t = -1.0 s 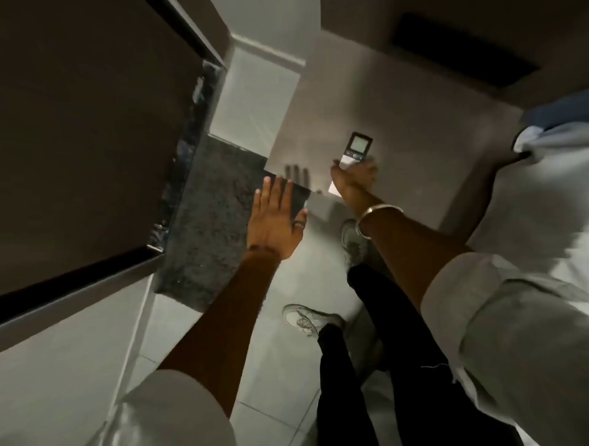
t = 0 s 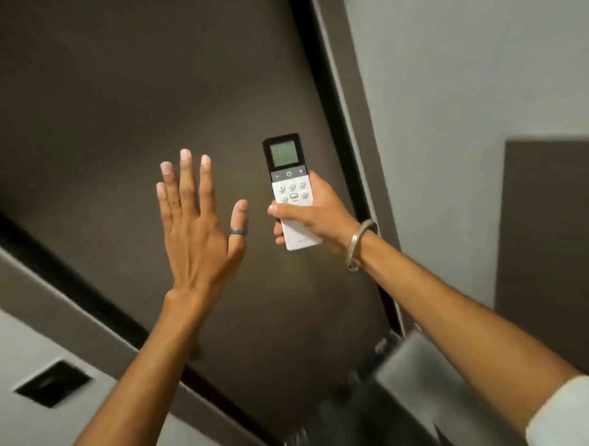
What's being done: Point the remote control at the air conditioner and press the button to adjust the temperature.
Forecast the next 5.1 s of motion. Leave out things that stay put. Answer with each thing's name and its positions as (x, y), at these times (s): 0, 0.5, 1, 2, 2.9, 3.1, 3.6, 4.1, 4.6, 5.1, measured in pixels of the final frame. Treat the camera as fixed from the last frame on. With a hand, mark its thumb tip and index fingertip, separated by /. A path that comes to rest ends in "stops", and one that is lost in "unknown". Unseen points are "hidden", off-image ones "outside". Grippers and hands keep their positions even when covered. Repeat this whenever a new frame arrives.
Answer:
white and black air conditioner remote: (292, 192) (36, 19) (36, 58) (56, 55) (63, 52) (61, 52) (62, 61) (56, 75) (79, 73) (69, 70)
left hand: (236, 201)/(197, 160) outside outside outside outside outside outside outside outside outside
right hand: (273, 214)/(285, 191) outside outside/(2, 45) (18, 26)/(12, 36) (25, 29)/(24, 37) (19, 24)/(21, 34) outside/(23, 44) outside/(27, 68) outside/(38, 57) outside/(30, 62)

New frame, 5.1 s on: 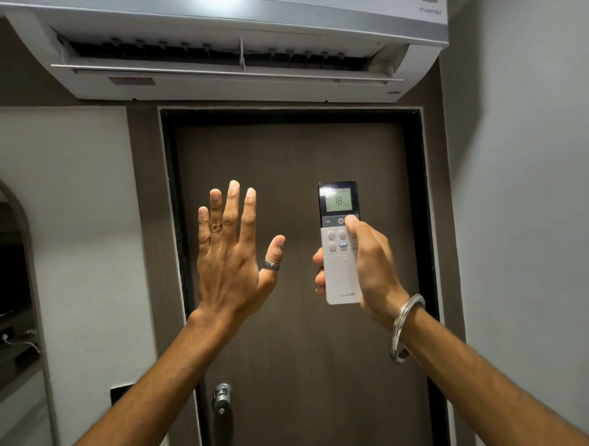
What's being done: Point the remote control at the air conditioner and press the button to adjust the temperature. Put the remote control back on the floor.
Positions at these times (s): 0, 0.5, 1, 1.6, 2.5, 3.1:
white and black air conditioner remote: (341, 243) (337, 242) (335, 242) (337, 239) (374, 343) outside
left hand: (276, 234)/(244, 188) (274, 232)/(241, 187) (272, 233)/(241, 189) (281, 231)/(250, 190) (335, 341)/(311, 297) outside
right hand: (347, 217)/(326, 234) (343, 217)/(323, 233) (341, 216)/(320, 232) (344, 213)/(325, 230) (356, 341)/(379, 330) outside

